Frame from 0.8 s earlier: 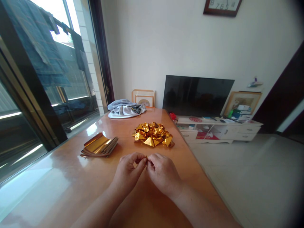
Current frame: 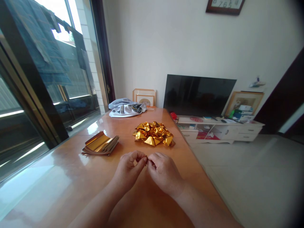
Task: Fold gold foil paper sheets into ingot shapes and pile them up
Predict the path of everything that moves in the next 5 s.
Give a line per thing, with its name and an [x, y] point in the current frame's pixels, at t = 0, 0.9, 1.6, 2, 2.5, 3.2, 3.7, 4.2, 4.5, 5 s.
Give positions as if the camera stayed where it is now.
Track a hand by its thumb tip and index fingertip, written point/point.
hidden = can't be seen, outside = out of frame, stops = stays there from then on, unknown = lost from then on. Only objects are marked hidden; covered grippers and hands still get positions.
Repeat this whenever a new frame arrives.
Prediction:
folded gold foil paper: [147, 161] [147, 161] [148, 165] [147, 169] [151, 156] [148, 153] [145, 159] [145, 160] stops
left hand: [146, 159]/[146, 162] [145, 161]/[149, 161] [145, 160]/[148, 157] [149, 160]/[148, 166] [138, 150]/[146, 156] [141, 153]/[143, 152] [141, 155]/[142, 161] [144, 160]/[146, 162] [145, 160]/[147, 161] [145, 160]/[147, 168]
right hand: [152, 162]/[150, 167] [152, 162]/[149, 166] [151, 159]/[152, 164] [151, 155]/[151, 162] [161, 145]/[160, 152] [160, 145]/[159, 149] [154, 152]/[155, 149] [148, 159]/[148, 160] [149, 160]/[148, 161] [151, 158]/[149, 161]

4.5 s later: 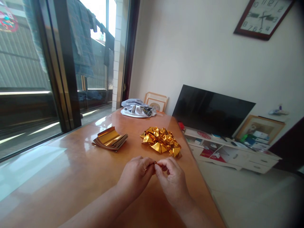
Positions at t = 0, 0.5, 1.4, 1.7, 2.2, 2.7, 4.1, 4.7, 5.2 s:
folded gold foil paper: [155, 165] [156, 167] [155, 173] [155, 173] [151, 175] [150, 177] [153, 174] stops
left hand: [155, 166]/[155, 167] [155, 166]/[155, 175] [153, 165]/[154, 171] [154, 165]/[154, 172] [157, 164]/[156, 169] [157, 163]/[153, 165] [157, 165]/[155, 168] [154, 164]/[154, 165] [155, 164]/[156, 164]

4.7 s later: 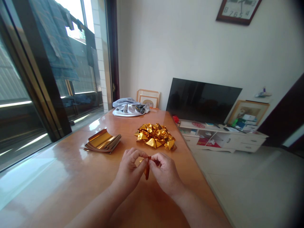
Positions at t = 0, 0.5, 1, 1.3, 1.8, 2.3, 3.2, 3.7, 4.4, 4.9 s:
folded gold foil paper: [147, 169] [148, 169] [148, 170] [148, 170] [148, 169] [148, 169] [147, 171] [145, 171] [145, 175] [144, 180]
left hand: [146, 160]/[147, 161] [147, 159]/[149, 159] [147, 160]/[147, 162] [147, 160]/[147, 163] [148, 161]/[148, 164] [147, 161]/[147, 163] [150, 162]/[148, 166] [150, 161]/[149, 163] [150, 162]/[148, 166] [149, 165]/[148, 170]

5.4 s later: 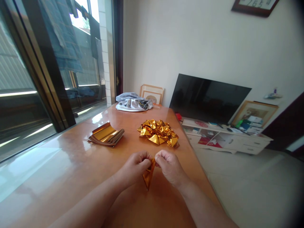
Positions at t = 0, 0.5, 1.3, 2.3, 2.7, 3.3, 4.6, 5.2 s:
folded gold foil paper: [148, 174] [147, 164] [147, 156] [149, 151] [151, 151] [152, 153] [149, 149] [150, 150]
left hand: [151, 164]/[152, 166] [151, 152]/[148, 157] [146, 152]/[143, 154] [144, 149]/[143, 148] [144, 148]/[143, 147] [148, 156]/[148, 152] [149, 155]/[149, 147] [148, 156]/[150, 147]
right hand: [157, 157]/[157, 163] [154, 154]/[153, 163] [154, 159]/[152, 159] [158, 154]/[155, 151] [158, 154]/[156, 151] [160, 156]/[158, 152] [158, 155]/[154, 147] [158, 155]/[154, 147]

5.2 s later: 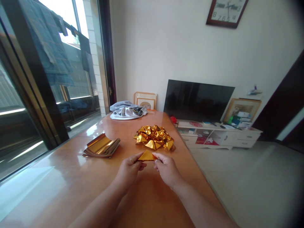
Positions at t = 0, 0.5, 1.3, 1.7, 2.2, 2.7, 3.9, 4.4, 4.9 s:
left hand: [145, 163]/[147, 153] [146, 163]/[147, 153] [145, 164]/[148, 155] [144, 163]/[145, 155] [142, 164]/[143, 160] [143, 162]/[140, 159] [143, 164]/[145, 161] [144, 163]/[144, 161] [143, 162]/[142, 160]
right hand: [155, 160]/[151, 153] [155, 162]/[150, 154] [155, 165]/[147, 155] [154, 164]/[149, 156] [154, 163]/[149, 158] [155, 162]/[150, 156] [156, 161]/[154, 164] [156, 161]/[154, 164] [156, 159]/[156, 165]

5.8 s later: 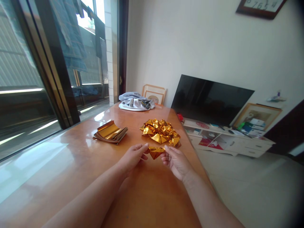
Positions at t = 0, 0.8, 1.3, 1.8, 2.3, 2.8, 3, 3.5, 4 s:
left hand: [149, 144]/[150, 152] [155, 154]/[151, 143] [151, 151]/[150, 145] [150, 147]/[147, 146] [150, 153]/[148, 148] [150, 151]/[148, 148] [151, 148]/[151, 148] [151, 145]/[149, 153] [150, 145]/[150, 146]
right hand: [166, 146]/[165, 151] [163, 148]/[161, 152] [161, 150]/[160, 150] [160, 151]/[161, 152] [159, 152]/[161, 152] [158, 151]/[160, 152] [161, 150]/[161, 151] [166, 145]/[164, 151] [162, 148]/[158, 149]

